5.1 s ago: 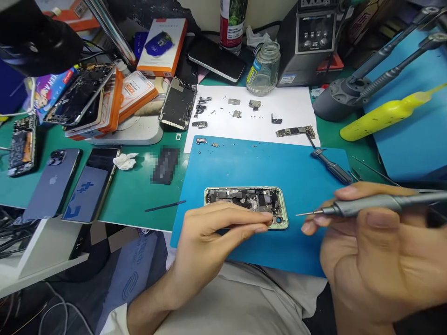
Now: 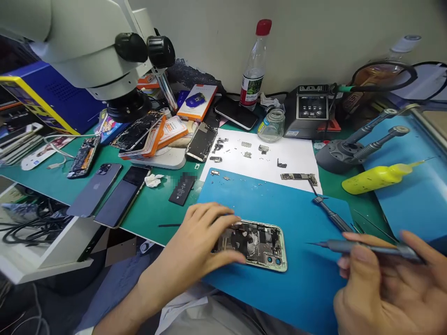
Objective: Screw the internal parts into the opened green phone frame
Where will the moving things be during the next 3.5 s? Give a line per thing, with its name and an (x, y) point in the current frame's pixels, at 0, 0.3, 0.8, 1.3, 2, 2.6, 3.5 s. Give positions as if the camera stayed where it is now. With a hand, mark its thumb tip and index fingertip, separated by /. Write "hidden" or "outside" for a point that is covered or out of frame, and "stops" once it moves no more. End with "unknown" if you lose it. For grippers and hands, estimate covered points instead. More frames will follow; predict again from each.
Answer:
gray precision screwdriver: (363, 248) (354, 244) (338, 238) (312, 224) (292, 216) (289, 215) (285, 214)
left hand: (241, 247)/(237, 218) (209, 185)/(209, 185) (219, 178)/(217, 182) (245, 212)/(242, 219) (243, 213)/(243, 216) (242, 214)/(242, 217) (242, 218)/(241, 222)
right hand: (342, 240)/(392, 222) (335, 236)/(373, 219) (322, 235)/(358, 215) (316, 224)/(353, 193) (288, 217)/(323, 192) (283, 216)/(313, 190) (284, 214)/(306, 188)

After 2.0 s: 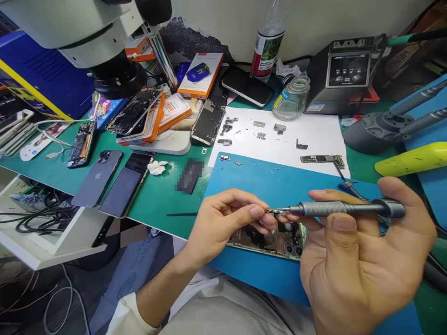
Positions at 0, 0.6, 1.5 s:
gray precision screwdriver: (337, 208) (330, 206) (322, 205)
right hand: (333, 210)/(389, 178) (323, 208)/(369, 174) (322, 205)/(354, 172)

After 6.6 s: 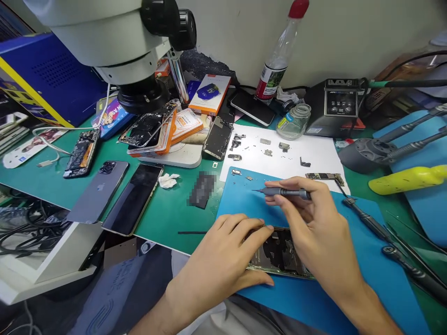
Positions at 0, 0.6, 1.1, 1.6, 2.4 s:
gray precision screwdriver: (283, 192) (274, 190) (322, 210) (314, 227) (309, 231)
left hand: (277, 287)/(273, 230) (261, 242)/(263, 231) (258, 232)/(262, 216) (272, 251)/(288, 241) (277, 258)/(292, 243)
right hand: (277, 195)/(280, 182) (273, 192)/(274, 185) (330, 201)/(329, 176) (325, 218)/(320, 189) (319, 222)/(312, 193)

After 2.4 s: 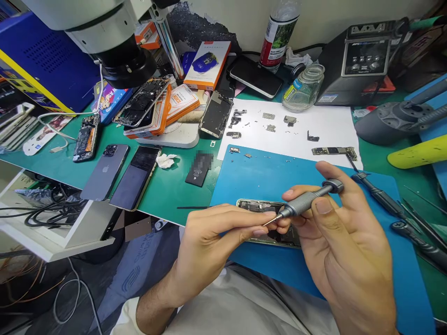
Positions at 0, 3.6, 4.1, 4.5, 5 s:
gray precision screwdriver: (306, 202) hidden hidden hidden (349, 234)
opened green phone frame: (271, 225) hidden hidden (286, 246) (292, 236)

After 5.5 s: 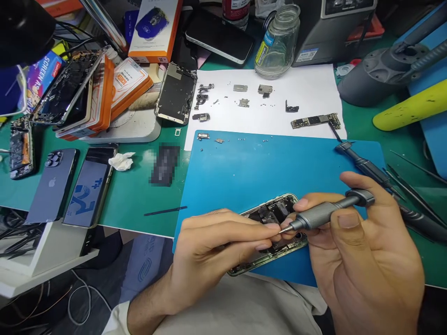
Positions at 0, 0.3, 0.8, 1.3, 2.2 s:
right hand: (335, 202)/(340, 175) (334, 202)/(337, 176) (327, 202)/(332, 175) (329, 204)/(333, 177) (327, 203)/(325, 174)

